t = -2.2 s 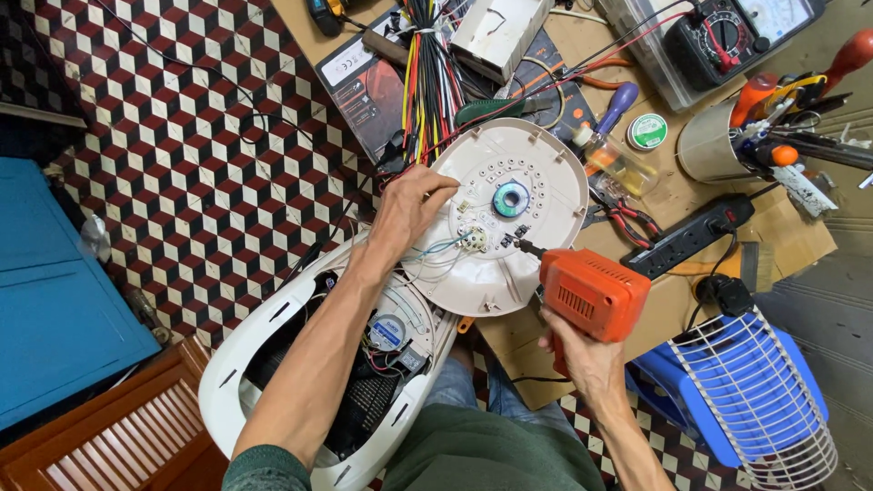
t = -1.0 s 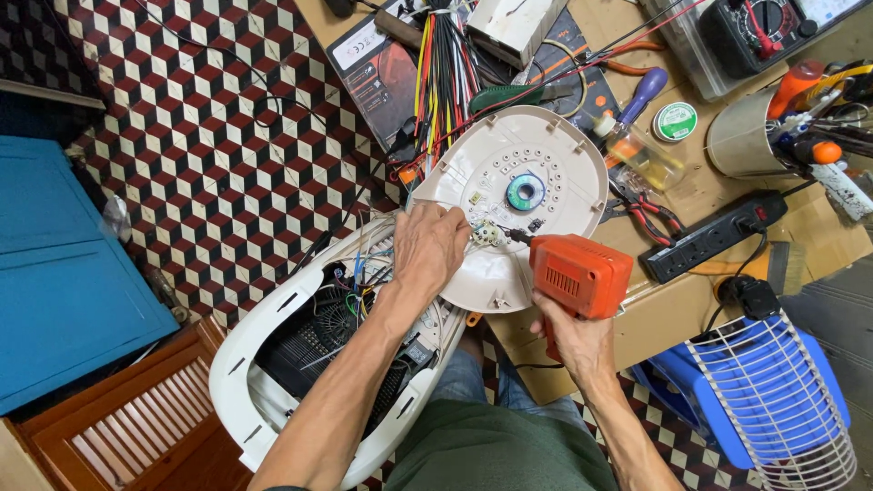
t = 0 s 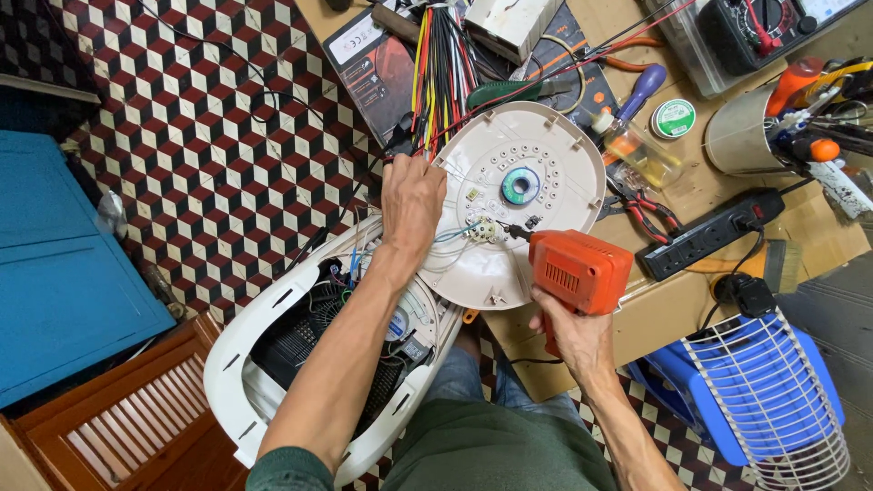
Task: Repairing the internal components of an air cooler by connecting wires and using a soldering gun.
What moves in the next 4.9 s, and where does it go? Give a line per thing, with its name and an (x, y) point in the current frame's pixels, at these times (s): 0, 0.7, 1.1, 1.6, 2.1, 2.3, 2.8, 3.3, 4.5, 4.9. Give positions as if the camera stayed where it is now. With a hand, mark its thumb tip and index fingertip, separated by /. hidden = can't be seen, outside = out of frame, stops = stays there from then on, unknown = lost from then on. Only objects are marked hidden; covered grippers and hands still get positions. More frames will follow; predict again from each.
orange soldering gun: (577, 273) (572, 269) (581, 273) (579, 273) (568, 269) (566, 270) (566, 265) (557, 256) stops
thin blue and white wires: (447, 239) (470, 231) (455, 239) (463, 235) (472, 233) stops
left hand: (445, 181)/(443, 177) (470, 217)/(471, 211) (475, 178)/(480, 177) (471, 221)/(469, 217) (468, 228)/(463, 220) (465, 226)/(459, 224) (470, 226)/(467, 221) (469, 230)/(464, 227) stops
right hand: (537, 291)/(540, 286) (534, 289)/(537, 284) (541, 290)/(541, 288) (542, 288)/(543, 286) (532, 291)/(535, 284) (532, 293)/(536, 282) (532, 286)/(534, 283) (527, 279)/(530, 277) (526, 278)/(525, 281) (524, 277)/(522, 277)

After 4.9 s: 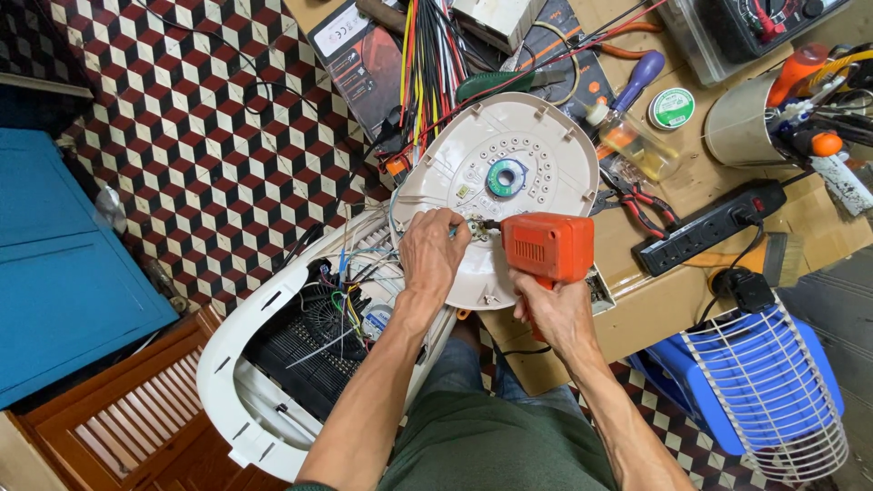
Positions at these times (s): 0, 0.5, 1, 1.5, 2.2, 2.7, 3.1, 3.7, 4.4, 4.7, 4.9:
thin blue and white wires: (465, 228) (464, 227) (467, 226) (465, 226) (463, 225) (461, 226) (461, 226) (442, 230) (463, 225) stops
left hand: (462, 229)/(456, 226) (463, 228)/(457, 224) (464, 225)/(460, 223) (457, 224)/(461, 217) (459, 218)/(453, 198) (458, 221)/(452, 201) (459, 221)/(455, 201) (429, 203)/(417, 176) (463, 228)/(459, 219) stops

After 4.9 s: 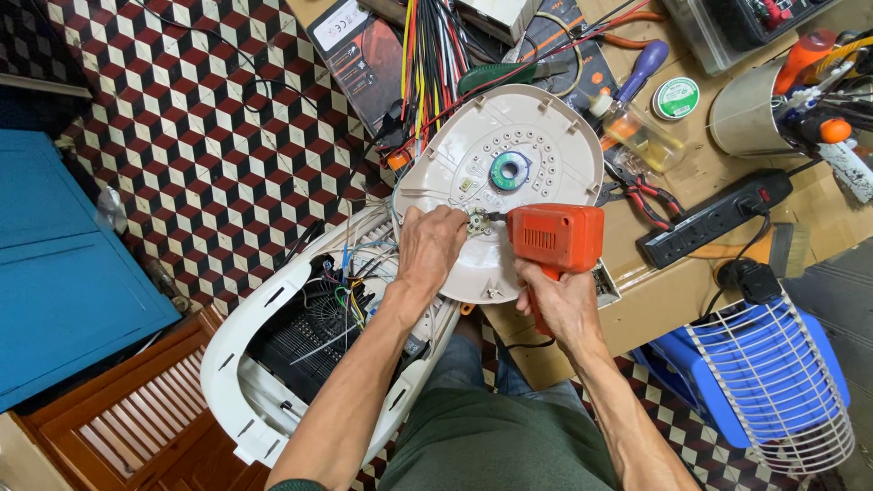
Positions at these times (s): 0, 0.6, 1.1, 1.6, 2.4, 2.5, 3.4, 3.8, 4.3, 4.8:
orange soldering gun: (555, 239) (569, 245) (587, 259) (638, 314) (643, 324) (640, 321) (669, 307) stops
left hand: (463, 227)/(464, 224) (460, 227)/(462, 223) (460, 225)/(462, 218) (461, 223)/(464, 214) (462, 216)/(467, 209) (458, 214)/(466, 207) (462, 226)/(461, 207) (432, 372)/(437, 333) outside/(384, 480) outside
right hand: (520, 265)/(520, 273) (531, 267)/(530, 269) (547, 278)/(545, 274) (597, 323)/(589, 316) (641, 314)/(606, 313) (629, 310)/(598, 310) (636, 408)/(637, 411) (575, 441)/(584, 410) outside/(455, 477) outside

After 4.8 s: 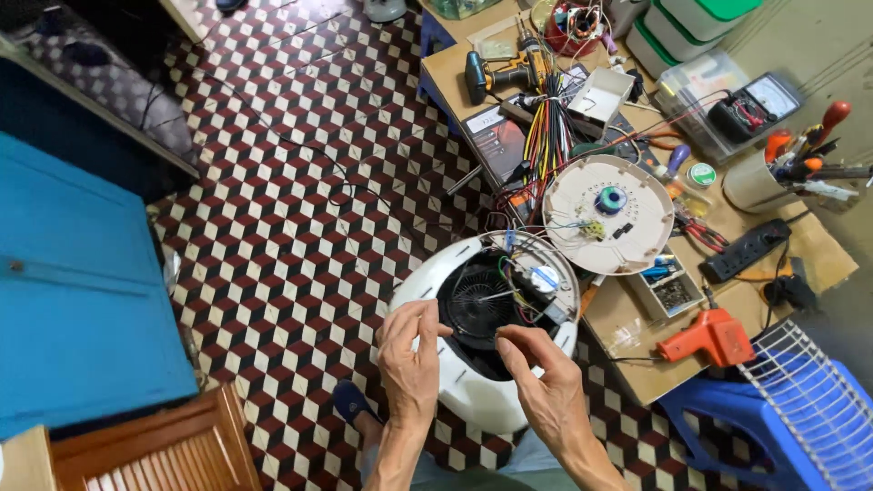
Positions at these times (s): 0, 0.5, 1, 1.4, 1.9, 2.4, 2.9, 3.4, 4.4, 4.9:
thin blue and white wires: (562, 229) (562, 229) (562, 229) (562, 229) (562, 229) (562, 229) (590, 234) (592, 225) (567, 250) (565, 242)
round white plastic cooler cover: (607, 214) (607, 214) (607, 214) (607, 214) (629, 191) (624, 211) (640, 190) (640, 192) (658, 179) (658, 179)
left hand: (436, 309)/(446, 323) (348, 266)/(362, 261) (430, 213)/(436, 216) (499, 181)/(502, 187) (596, 184)/(606, 180) (590, 172)/(590, 170) (596, 165)/(605, 174) (595, 193)/(596, 199) (577, 230)/(571, 237) (583, 229)/(574, 230)
right hand: (504, 349)/(503, 333) (394, 289)/(422, 274) (442, 213)/(454, 211) (520, 211)/(519, 213) (539, 252)/(533, 250) (523, 218)/(516, 219) (599, 211)/(599, 222) (613, 212)/(613, 220) (611, 240)/(607, 243) (578, 216)/(578, 220)

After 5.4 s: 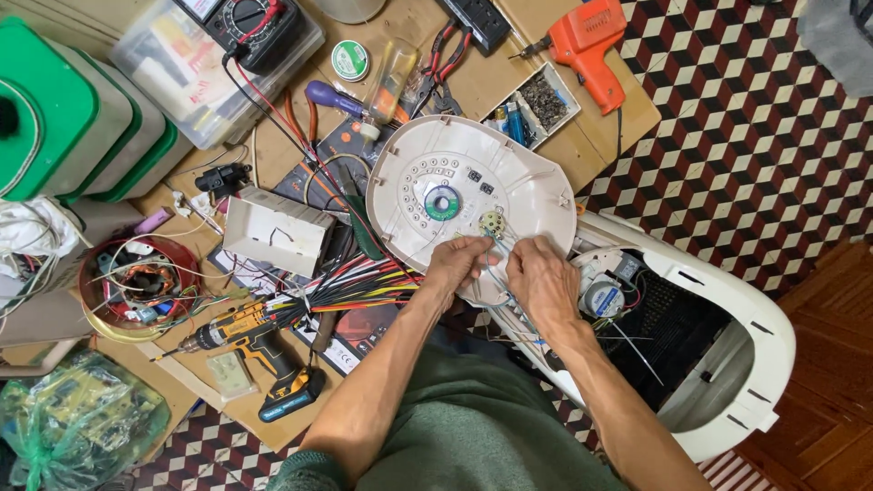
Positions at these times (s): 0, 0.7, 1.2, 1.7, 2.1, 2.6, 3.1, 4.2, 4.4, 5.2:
left hand: (489, 243)/(492, 249) (490, 242)/(480, 253) (487, 234)/(471, 236) (481, 238)/(465, 231) (454, 245)/(454, 235) (472, 231)/(474, 223) (494, 214)/(488, 218) (488, 208)/(490, 213) stops
right hand: (514, 259)/(520, 258) (506, 205)/(511, 193) (503, 206)/(496, 199) (496, 201)/(497, 196) (500, 199)/(498, 197) (500, 195)/(495, 188) (497, 195)/(495, 188) (501, 196)/(502, 194) stops

